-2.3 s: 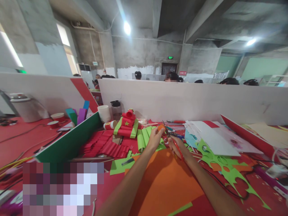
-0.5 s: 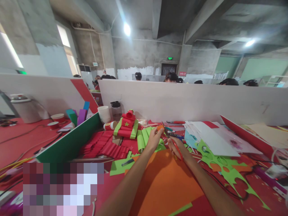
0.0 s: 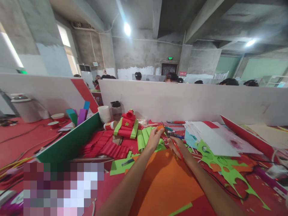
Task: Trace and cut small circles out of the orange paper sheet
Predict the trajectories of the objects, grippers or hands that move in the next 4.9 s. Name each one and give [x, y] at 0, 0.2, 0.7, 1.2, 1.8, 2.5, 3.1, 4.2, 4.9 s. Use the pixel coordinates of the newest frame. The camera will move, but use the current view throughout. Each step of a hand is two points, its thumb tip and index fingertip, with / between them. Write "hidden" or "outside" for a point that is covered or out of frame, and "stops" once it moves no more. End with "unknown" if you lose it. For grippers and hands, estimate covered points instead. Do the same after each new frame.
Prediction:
scissors with red and yellow handles: [170, 138] [170, 138] [170, 138] [170, 138] [170, 138] [170, 138] [170, 138] [170, 138] [168, 157]
small orange paper circle: [160, 128] [160, 128] [160, 129] [161, 129] [161, 130] [161, 129] [160, 127] [160, 128] [156, 124]
left hand: [164, 129]/[165, 131] [164, 129]/[165, 132] [164, 130]/[165, 132] [164, 131]/[165, 132] [164, 132]/[166, 133] [164, 131]/[165, 133] [164, 128]/[164, 131] [164, 128]/[164, 131] [159, 125]/[158, 126]
right hand: [167, 139]/[170, 146] [167, 140]/[169, 146] [167, 139]/[170, 146] [167, 140]/[170, 147] [167, 140]/[169, 146] [168, 139]/[169, 146] [168, 140]/[168, 146] [167, 139]/[170, 146] [176, 163]/[168, 159]

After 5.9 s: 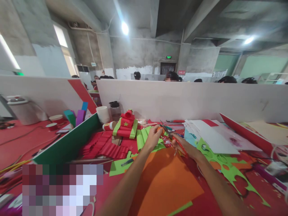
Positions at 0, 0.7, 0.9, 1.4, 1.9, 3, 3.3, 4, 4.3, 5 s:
scissors with red and yellow handles: [171, 136] [171, 136] [171, 136] [171, 137] [172, 136] [177, 133] [177, 133] [178, 133] [177, 133] [174, 136]
small orange paper circle: [160, 130] [160, 130] [160, 130] [160, 130] [160, 129] [169, 134] [170, 134] [169, 134] [165, 131] [163, 130]
left hand: [163, 129]/[162, 133] [164, 129]/[163, 133] [163, 130]/[163, 133] [164, 130]/[162, 133] [164, 129]/[162, 133] [166, 131]/[167, 130] [169, 133]/[169, 132] [170, 135]/[168, 136] [166, 132]/[163, 133] [165, 130]/[163, 133]
right hand: [171, 141]/[166, 137] [170, 141]/[166, 139] [170, 142]/[166, 139] [170, 142]/[167, 140] [169, 141]/[171, 143] [170, 137]/[172, 131] [170, 137]/[172, 131] [171, 136]/[172, 130] [172, 134]/[172, 132] [171, 136]/[170, 140]

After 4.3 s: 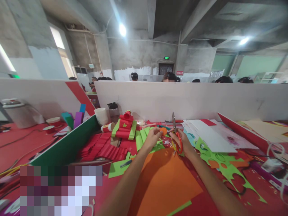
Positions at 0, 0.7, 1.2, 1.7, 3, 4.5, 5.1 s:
scissors with red and yellow handles: [176, 133] [173, 136] [171, 137] stops
right hand: [170, 134]/[170, 132] [169, 136]/[169, 140] [167, 140]/[170, 144] [168, 143]/[168, 142] [168, 143]/[171, 145] stops

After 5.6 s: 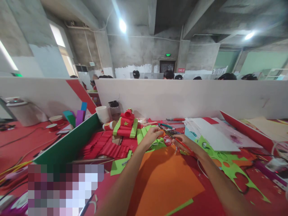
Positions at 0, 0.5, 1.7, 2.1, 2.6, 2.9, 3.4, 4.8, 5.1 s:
scissors with red and yellow handles: [173, 137] [174, 134] [168, 153] [171, 144] [172, 135] [172, 136] [172, 136] [167, 160] [168, 161]
small orange paper circle: [162, 131] [161, 129] [157, 125] [153, 123] [160, 128] [161, 128] [161, 128] [163, 129] [168, 135]
left hand: [164, 132]/[162, 135] [164, 130]/[162, 133] [159, 124]/[157, 126] [154, 121]/[153, 124] [161, 125]/[160, 128] [161, 127]/[160, 130] [161, 127]/[160, 130] [161, 128]/[160, 130] [168, 136]/[164, 137]
right hand: [170, 143]/[173, 146] [171, 138]/[174, 141] [177, 161]/[168, 155] [173, 154]/[167, 145] [171, 140]/[167, 137] [169, 139]/[166, 138] [168, 139]/[166, 138] [170, 160]/[166, 157] [169, 140]/[168, 133]

